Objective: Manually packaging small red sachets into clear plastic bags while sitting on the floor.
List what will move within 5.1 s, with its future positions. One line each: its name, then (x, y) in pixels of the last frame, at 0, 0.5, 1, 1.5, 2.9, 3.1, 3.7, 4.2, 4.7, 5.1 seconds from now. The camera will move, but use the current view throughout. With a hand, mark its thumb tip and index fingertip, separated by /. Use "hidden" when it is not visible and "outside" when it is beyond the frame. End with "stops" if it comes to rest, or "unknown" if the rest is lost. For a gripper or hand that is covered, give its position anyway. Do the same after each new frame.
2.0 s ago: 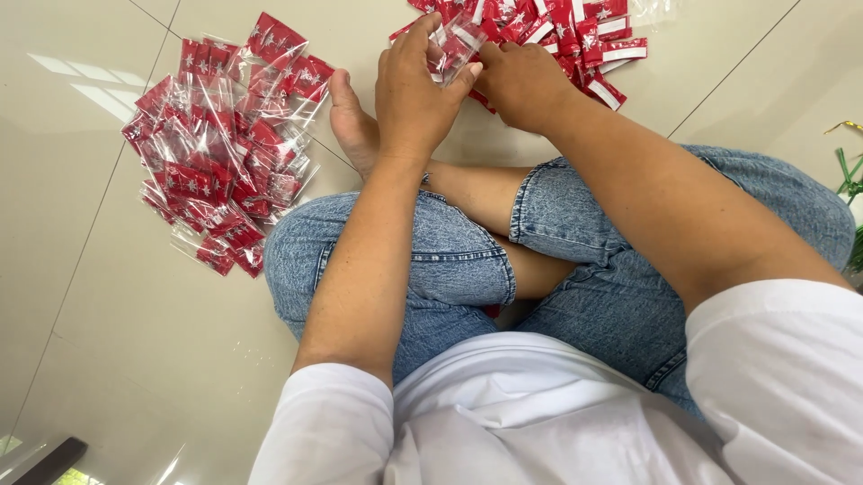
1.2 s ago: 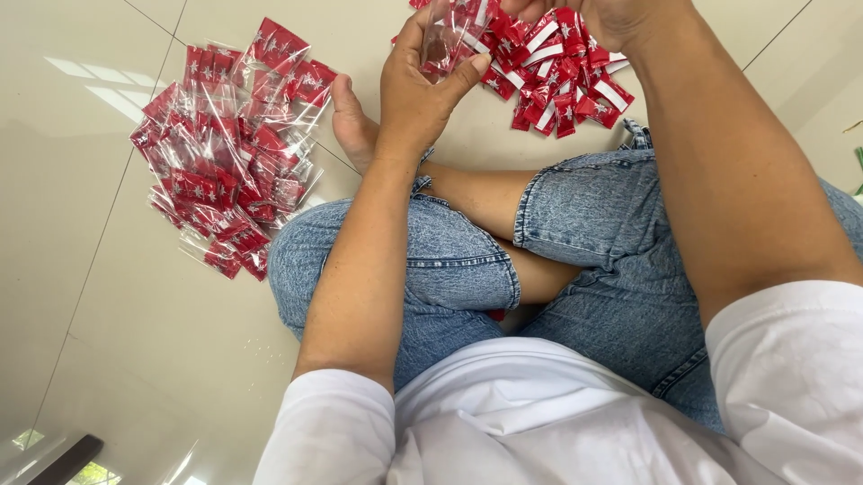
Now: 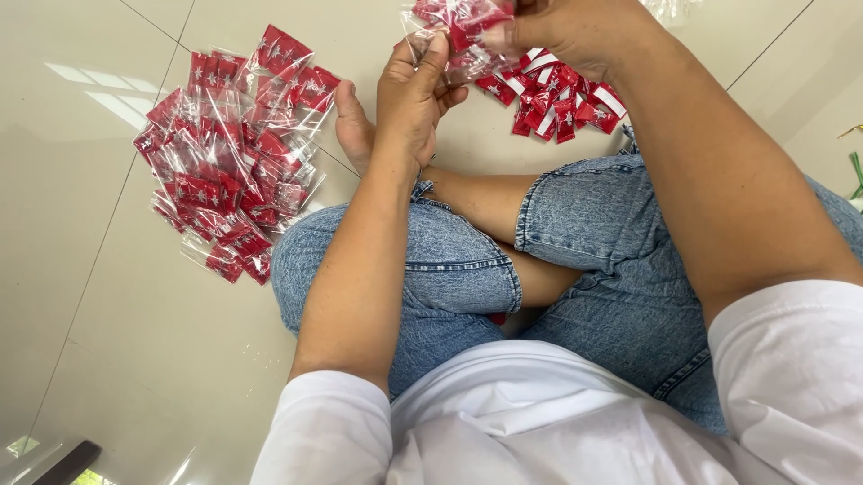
clear plastic bag: (461, 40) (481, 48) (478, 55) (486, 50) (495, 121) (491, 120) (495, 117) stops
red sachet: (469, 23) (467, 50) (472, 73) (468, 66) (493, 131) stops
left hand: (440, 44)/(451, 33) (443, 44)/(449, 29) (455, 54)/(466, 43) (451, 55)/(462, 52) (474, 114)/(472, 112) stops
right hand: (497, 35)/(492, 15) (498, 43)/(485, 25) (478, 59)/(472, 45) (483, 70)/(483, 63) (510, 126)/(513, 111) (511, 125)/(514, 112) (514, 122)/(518, 109) stops

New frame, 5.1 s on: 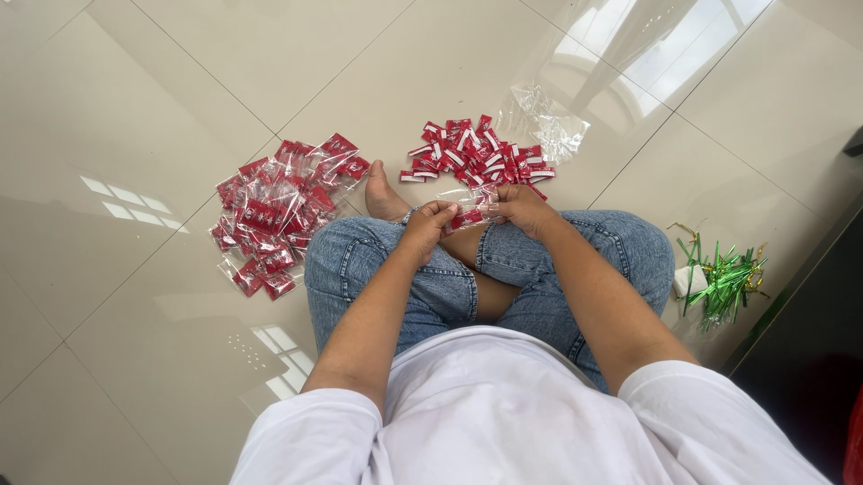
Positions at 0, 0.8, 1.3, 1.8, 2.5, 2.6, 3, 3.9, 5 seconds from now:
clear plastic bag: (471, 207) (476, 205) (475, 204) (480, 211) (461, 191) (460, 192) (460, 200) (462, 207) (459, 199)
red sachet: (467, 218) (470, 215) (466, 213) (463, 222) (445, 205) (445, 203) (454, 211) stops
left hand: (453, 207)/(455, 208) (452, 208)/(455, 207) (451, 205)/(456, 202) (456, 211)/(462, 206) (433, 199)/(436, 195) (433, 197)/(435, 195) (442, 202)/(443, 200) (449, 209)/(448, 205) (443, 200)/(445, 199)
right hand: (481, 210)/(486, 206) (483, 205)/(490, 202) (480, 206)/(478, 200) (471, 221)/(473, 211) (485, 188)/(486, 182) (485, 186)/(482, 177) (474, 206)/(469, 197) (475, 206)/(469, 199) (480, 195)/(473, 191)

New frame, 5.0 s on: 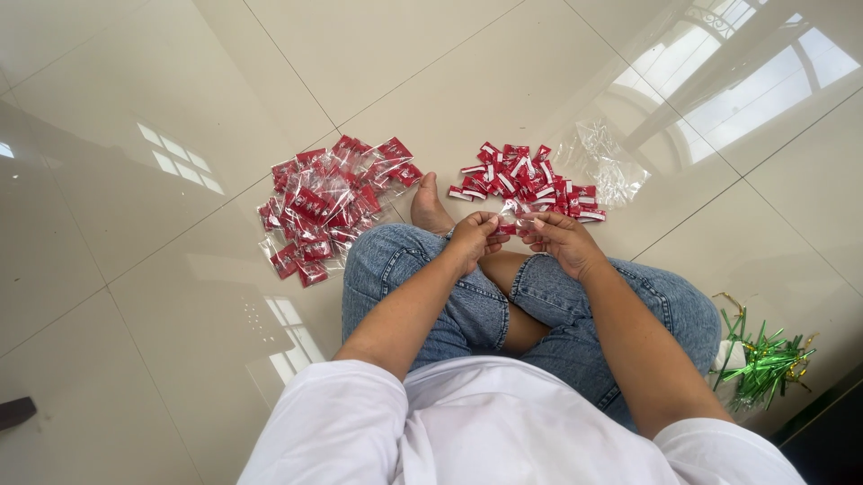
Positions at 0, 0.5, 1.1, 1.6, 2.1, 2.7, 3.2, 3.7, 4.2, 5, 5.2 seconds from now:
clear plastic bag: (512, 218) (486, 199) (485, 198) (482, 194) (487, 195) stops
red sachet: (506, 229) (481, 213) (485, 212) (481, 207) (481, 205) (483, 207) stops
red sachet: hidden hidden (542, 213) (564, 206) (560, 210) (559, 215) stops
left hand: (495, 216)/(497, 216) (465, 205)/(468, 204) (472, 203)/(472, 203) (466, 199)/(466, 201) (466, 198)/(465, 198) (468, 199)/(467, 199) stops
right hand: (536, 218)/(530, 213) (533, 235)/(531, 208) (541, 224)/(543, 215) (560, 217)/(563, 209) (566, 213)/(567, 207) (566, 214)/(569, 209) (565, 218)/(567, 213) (566, 218)/(568, 214) stops

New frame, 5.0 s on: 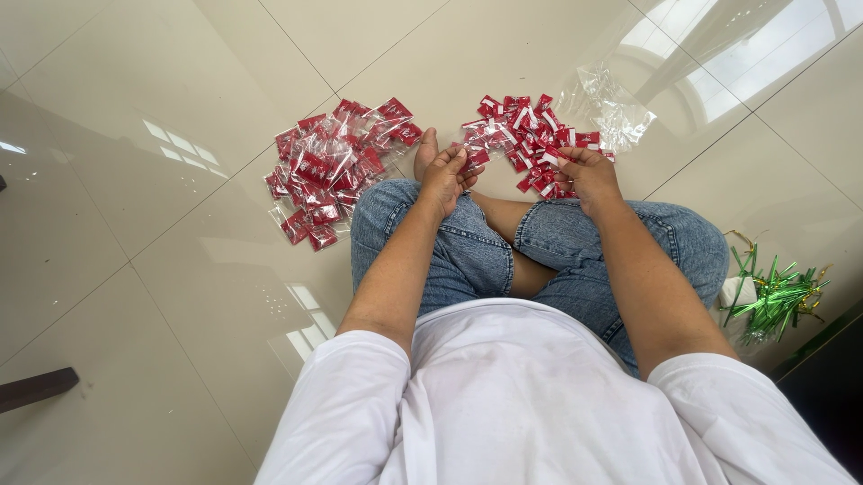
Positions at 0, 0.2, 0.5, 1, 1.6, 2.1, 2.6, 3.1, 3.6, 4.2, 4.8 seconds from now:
clear plastic bag: (483, 144) (483, 144) (481, 145) (487, 146) (499, 163) (500, 164) (507, 165) (513, 171) stops
red sachet: (477, 158) (477, 157) (477, 158) (482, 160) (488, 169) (487, 171) (496, 177) (501, 178) (501, 178) (508, 181) (497, 180)
red sachet: (553, 158) (553, 157) (553, 158) (556, 155) (550, 156) (543, 156) (530, 160) (513, 165) (510, 162) (505, 166) (504, 168)
left hand: (460, 151)/(461, 150) (460, 151)/(462, 150) (461, 150)/(461, 150) (466, 153)/(469, 152) (474, 161)/(479, 161) (475, 161)/(480, 161) (487, 165)/(488, 166) (496, 165)/(498, 163) (496, 164)/(499, 161) (502, 166)/(507, 170) (495, 155)/(501, 155)
right hand: (562, 162)/(563, 150) (562, 162)/(563, 150) (561, 162)/(563, 151) (565, 162)/(564, 148) (554, 159)/(557, 150) (551, 160)/(549, 149) (540, 166)/(541, 151) (527, 171)/(528, 164) (516, 171)/(523, 170) (523, 167)/(523, 163) (512, 178)/(517, 173)

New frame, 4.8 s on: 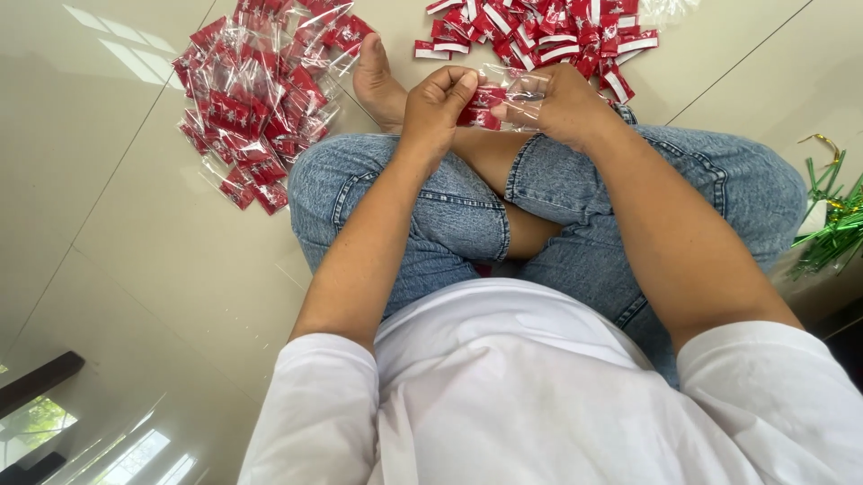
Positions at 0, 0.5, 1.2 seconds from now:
clear plastic bag: (507, 98) (508, 89) (464, 54)
red sachet: (479, 117) (482, 107) (452, 73)
red sachet: (487, 98) (488, 86) (450, 49)
left hand: (473, 80)/(481, 76) (473, 81)/(476, 62) (435, 48)/(438, 37)
right hand: (499, 114)/(505, 101) (505, 105)/(508, 92) (551, 63)/(537, 47)

